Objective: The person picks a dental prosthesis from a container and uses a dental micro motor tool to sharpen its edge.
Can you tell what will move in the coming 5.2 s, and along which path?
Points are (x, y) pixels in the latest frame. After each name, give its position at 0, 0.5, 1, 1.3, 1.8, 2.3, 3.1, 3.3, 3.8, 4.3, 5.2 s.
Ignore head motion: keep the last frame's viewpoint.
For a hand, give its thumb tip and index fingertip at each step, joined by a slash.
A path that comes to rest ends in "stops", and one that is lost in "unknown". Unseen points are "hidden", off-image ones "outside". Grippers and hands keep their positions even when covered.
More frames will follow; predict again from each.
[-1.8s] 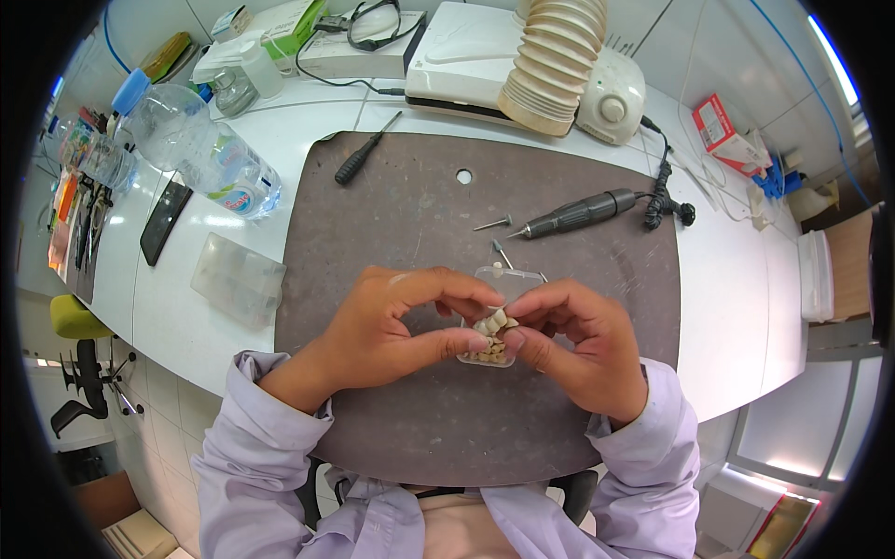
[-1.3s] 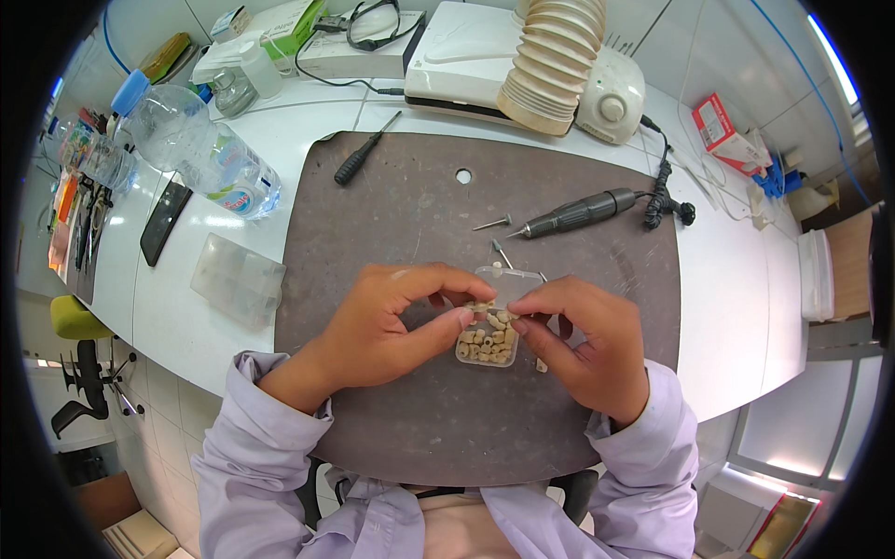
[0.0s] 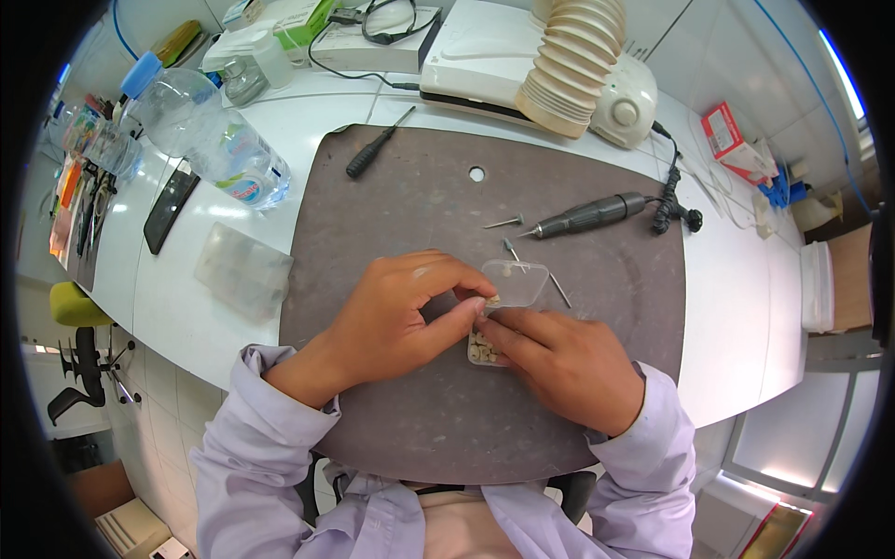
right hand: (513, 359)/(493, 332) (521, 359)/(497, 339) (536, 361)/(513, 339) (520, 367)/(501, 344) (503, 389)/(490, 358) (505, 381)/(503, 356) (502, 383)/(501, 355) (501, 385)/(500, 358) (500, 381)/(498, 354) (499, 381)/(501, 357) (516, 367)/(496, 354)

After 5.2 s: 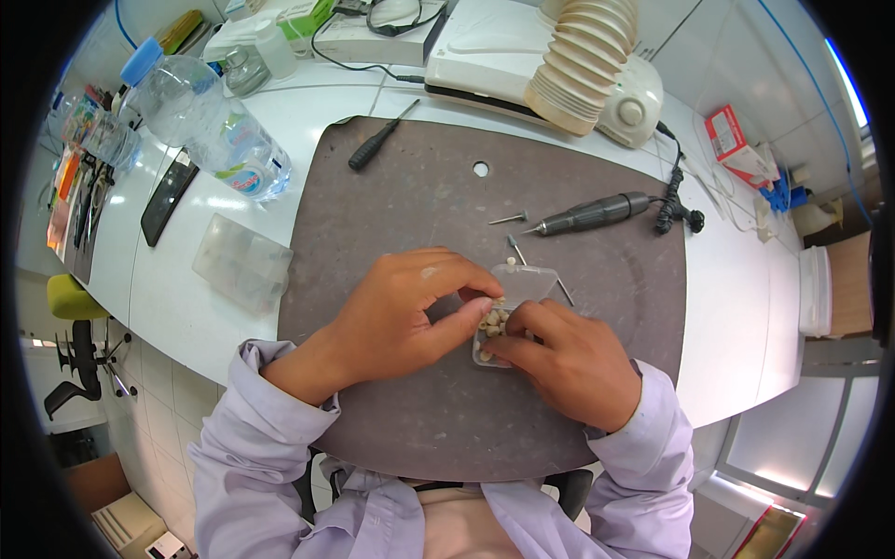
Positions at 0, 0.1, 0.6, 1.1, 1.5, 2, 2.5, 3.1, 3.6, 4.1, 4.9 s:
right hand: (518, 364)/(499, 351) (517, 365)/(499, 352) (502, 376)/(505, 358) (516, 378)/(508, 349) (501, 383)/(495, 351) (493, 383)/(490, 360) (493, 378)/(487, 359) (490, 378)/(490, 364) (493, 379)/(482, 362) (497, 376)/(474, 347) (499, 377)/(473, 347)

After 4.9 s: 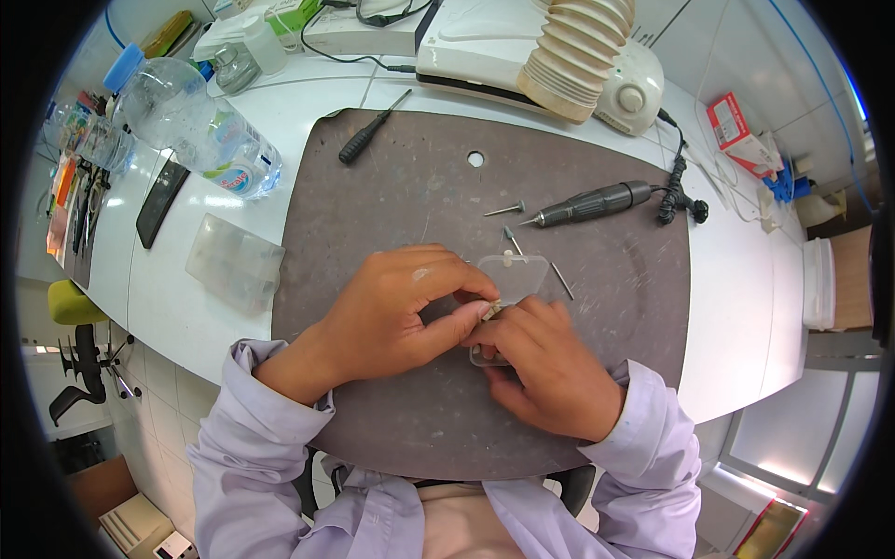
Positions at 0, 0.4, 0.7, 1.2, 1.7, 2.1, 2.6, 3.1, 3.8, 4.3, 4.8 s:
small ivory tooth crown: hidden hidden hidden hidden (507, 409) (518, 413) (521, 418) (521, 415) (505, 319) hidden hidden
right hand: (498, 374)/(469, 344) (498, 362)/(474, 329) (503, 368)/(470, 330) (492, 371)/(469, 339) (513, 421)/(487, 333) (524, 437)/(501, 341) (532, 436)/(520, 363) (532, 435)/(523, 366) (525, 350)/(517, 320) (521, 378)/(519, 348) (524, 362)/(522, 348)

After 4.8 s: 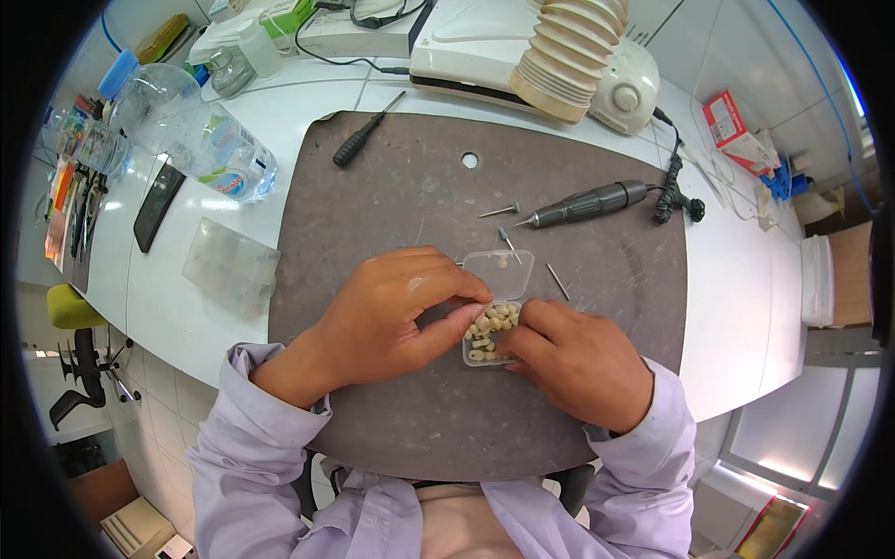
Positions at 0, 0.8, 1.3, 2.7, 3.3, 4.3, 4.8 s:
right hand: (520, 363)/(518, 350) (516, 366)/(517, 345) (518, 365)/(518, 328) (559, 371)/(561, 355) (565, 362)/(552, 344) (512, 373)/(517, 351) (505, 373)/(505, 334)

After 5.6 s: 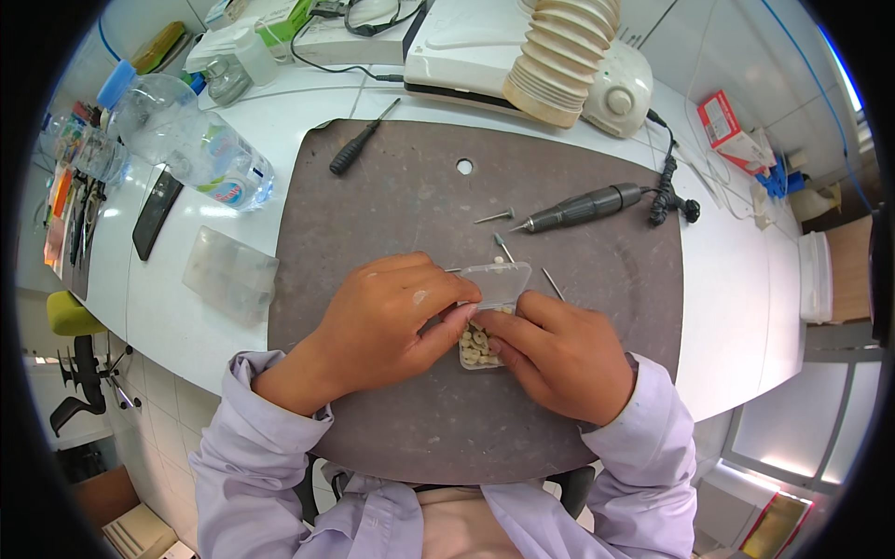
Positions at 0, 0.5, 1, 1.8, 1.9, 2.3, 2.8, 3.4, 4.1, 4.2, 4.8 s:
ivory tooth crown: hidden hidden (500, 358) (499, 339) (498, 339) (500, 344) (499, 343) (515, 334) hidden hidden hidden
left hand: (462, 312)/(467, 299) (465, 314)/(470, 301) (491, 374)/(485, 348) (489, 365)/(486, 331) (490, 365)/(489, 329) (489, 374)/(491, 330) (488, 368)/(488, 326) (488, 368)/(497, 312) (439, 268)/(433, 251) (437, 261)/(432, 245) (435, 293)/(429, 274)
right hand: (500, 351)/(491, 327) (506, 335)/(499, 322) (515, 357)/(502, 336) (516, 355)/(510, 333) (516, 355)/(509, 331) (512, 361)/(502, 334) (513, 362)/(505, 326) (521, 350)/(524, 300) (687, 195)/(677, 176) (670, 194)/(660, 179) (554, 226)/(571, 220)

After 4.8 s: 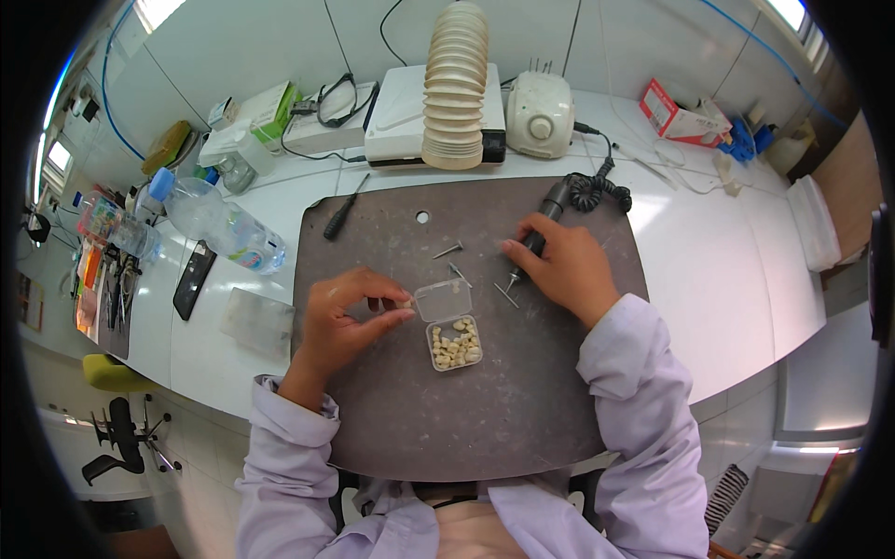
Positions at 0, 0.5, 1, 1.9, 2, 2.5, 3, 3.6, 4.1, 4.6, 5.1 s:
ivory dental prosthesis: hidden (420, 318) (422, 326) (419, 353) (414, 354) (426, 358) (422, 350) (425, 348) hidden hidden hidden
left hand: (410, 314)/(401, 300) (426, 334)/(416, 308) (428, 343)/(421, 311) (422, 377)/(417, 333) (420, 376)/(413, 339) (425, 380)/(411, 357) (427, 369)/(414, 349) (427, 363)/(416, 350) (446, 363)/(446, 351) (436, 339)/(440, 325) (431, 330)/(432, 316)

